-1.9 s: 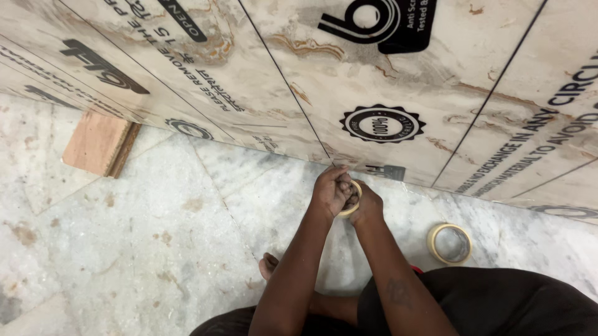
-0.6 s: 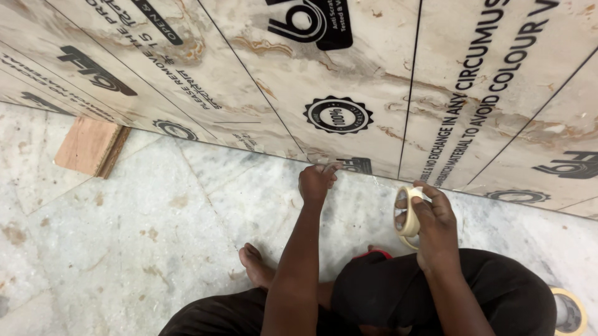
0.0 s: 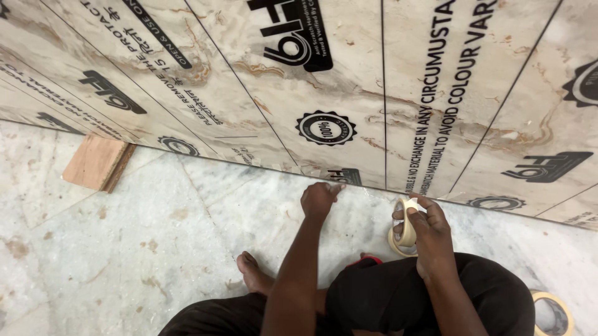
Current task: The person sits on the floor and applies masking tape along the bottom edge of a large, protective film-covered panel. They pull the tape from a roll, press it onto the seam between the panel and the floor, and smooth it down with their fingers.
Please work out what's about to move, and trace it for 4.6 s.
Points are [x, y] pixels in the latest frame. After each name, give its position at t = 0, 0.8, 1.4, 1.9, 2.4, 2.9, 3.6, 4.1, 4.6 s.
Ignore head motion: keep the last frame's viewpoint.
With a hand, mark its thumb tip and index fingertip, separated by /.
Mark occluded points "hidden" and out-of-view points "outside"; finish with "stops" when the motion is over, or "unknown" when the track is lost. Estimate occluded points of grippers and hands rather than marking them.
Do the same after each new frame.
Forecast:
cream masking tape roll: [405, 221] [353, 225] [361, 224] [346, 223] [343, 220] [343, 219] [343, 222] [343, 215] [342, 211]
left hand: [344, 189]/[332, 201] [352, 208]/[348, 201] [359, 196]/[357, 195] [350, 194]/[352, 183] [345, 187]/[345, 183] [345, 173]/[328, 181] [352, 181]/[328, 194] [333, 189]/[326, 196] [333, 186]/[336, 186]
right hand: [408, 210]/[407, 196] [351, 218]/[351, 199] [358, 205]/[357, 203] [352, 198]/[345, 203] [349, 196]/[343, 198] [348, 196]/[345, 198] [348, 197]/[344, 200] [345, 191]/[342, 198] [346, 191]/[342, 197]

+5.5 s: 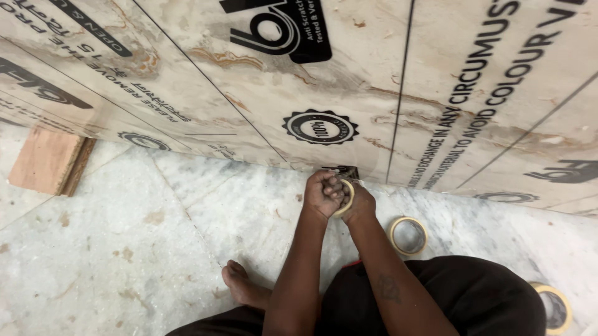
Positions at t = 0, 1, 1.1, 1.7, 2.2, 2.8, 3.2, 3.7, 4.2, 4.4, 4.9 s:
cream masking tape roll: [340, 197] [344, 224] [344, 224] [351, 217] [348, 209] [349, 209] [346, 222] [337, 208] [343, 205] [344, 203] [348, 202]
left hand: [330, 173]/[329, 176] [347, 204]/[341, 199] [347, 200]/[341, 197] [356, 190]/[359, 185] [362, 179]/[353, 173] [362, 177]/[338, 186] [362, 174]/[337, 183] [355, 176]/[332, 184] [340, 179]/[342, 179] [339, 179]/[339, 180] [344, 180]/[344, 181]
right hand: [354, 181]/[349, 183] [342, 223]/[348, 193] [340, 223]/[355, 193] [359, 191]/[353, 192] [356, 184]/[351, 186] [358, 184]/[352, 184] [351, 195]/[346, 200] [342, 181]/[340, 190] [346, 185]/[344, 188] [346, 182]/[343, 186] [355, 182]/[351, 185]

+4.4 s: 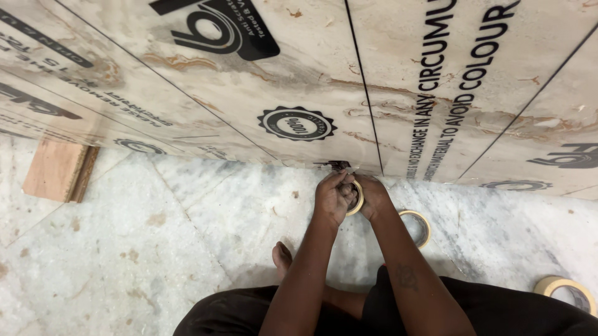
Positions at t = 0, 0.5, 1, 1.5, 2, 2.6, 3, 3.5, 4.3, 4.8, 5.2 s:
cream masking tape roll: [349, 197] [355, 195] [378, 225] [379, 231] [375, 229] [376, 229] [371, 227] [372, 234] [377, 237] [380, 228] [381, 221]
left hand: [342, 172]/[342, 173] [348, 173]/[348, 174] [351, 172]/[345, 177] [360, 168]/[353, 174] [357, 160]/[355, 165] [319, 163]/[306, 151] [343, 162]/[317, 149] [333, 167]/[313, 157] [291, 164]/[264, 158] [307, 168]/[302, 162] [383, 206]/[378, 199]
right hand: [352, 175]/[348, 179] [363, 175]/[358, 177] [390, 209]/[387, 198] [387, 213]/[384, 204] [382, 211]/[379, 200] [378, 211]/[379, 197] [377, 211]/[375, 198] [375, 215]/[372, 203] [378, 220]/[375, 209] [374, 219]/[382, 195] [373, 221]/[382, 188]

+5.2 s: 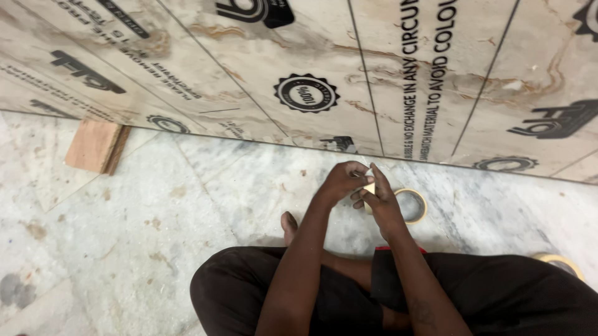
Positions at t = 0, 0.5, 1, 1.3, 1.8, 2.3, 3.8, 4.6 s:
cream masking tape roll: [369, 193] [368, 195] [357, 185] [354, 182] [355, 184] [352, 183] [349, 175] [353, 172]
left hand: [371, 179]/[368, 174] [370, 160]/[368, 159] [354, 152]/[357, 146] [353, 149]/[355, 145] [363, 151]/[339, 169] [363, 146]/[339, 161] [345, 150]/[349, 155] [347, 152]/[349, 153]
right hand: [362, 191]/[371, 163] [365, 178]/[365, 177] [356, 157]/[351, 165] [353, 155]/[347, 163] [355, 158]/[350, 165] [360, 157]/[353, 165] [356, 159]/[353, 162] [360, 156]/[358, 158]

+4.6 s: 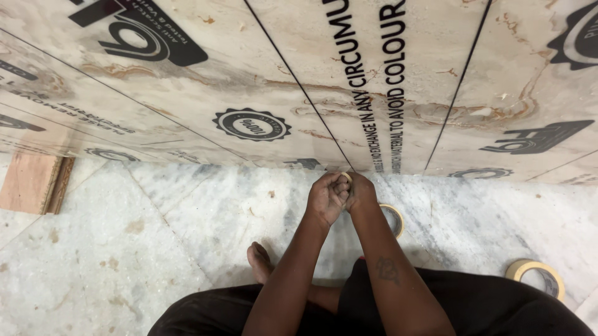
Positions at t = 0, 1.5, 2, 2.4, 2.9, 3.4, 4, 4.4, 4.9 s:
cream masking tape roll: [343, 191] [432, 225] [393, 217] [382, 216] [377, 228] [372, 226] [356, 202] stops
thin yellowish masking tape roll: [384, 222] [442, 247] [489, 255] stops
left hand: [336, 174]/[338, 175] [340, 174]/[342, 177] [383, 208]/[381, 191] [384, 209]/[381, 196] [370, 197]/[365, 194] [370, 197]/[366, 191] [365, 179]/[370, 173] [363, 178]/[368, 169] [368, 175]/[345, 191]
right hand: [348, 171]/[346, 174] [434, 213]/[439, 208] [390, 219]/[402, 189] [378, 219]/[394, 187] [376, 212]/[383, 197] [373, 205]/[367, 203] [366, 178]/[358, 179] [365, 175]/[358, 178] [364, 173]/[359, 176]

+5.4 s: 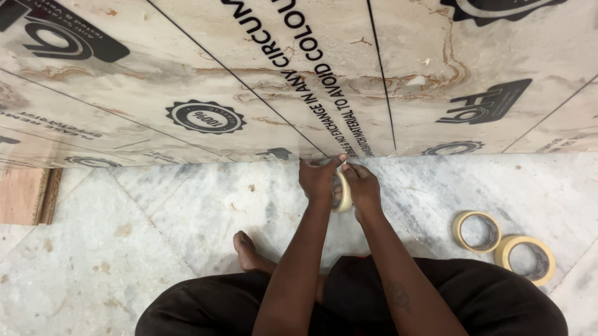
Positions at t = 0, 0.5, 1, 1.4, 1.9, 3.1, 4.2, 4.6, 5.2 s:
cream masking tape roll: [340, 191] [340, 197] [340, 191] [341, 193] [339, 190] [336, 183] [368, 199] [367, 200] [363, 198]
left hand: [345, 156]/[320, 156] [344, 157]/[315, 162] [339, 159]/[313, 159] [339, 160]/[314, 160] [343, 160]/[316, 162] [330, 160]/[333, 166] [362, 182]/[361, 178] [367, 182]/[362, 180] [363, 171]/[363, 163]
right hand: [345, 167]/[340, 167] [340, 168]/[338, 177] [336, 163]/[335, 174] [339, 167]/[335, 174] [337, 167]/[336, 174] [339, 162]/[336, 168] [362, 188]/[368, 170] [360, 188]/[371, 171] [365, 171]/[360, 175]

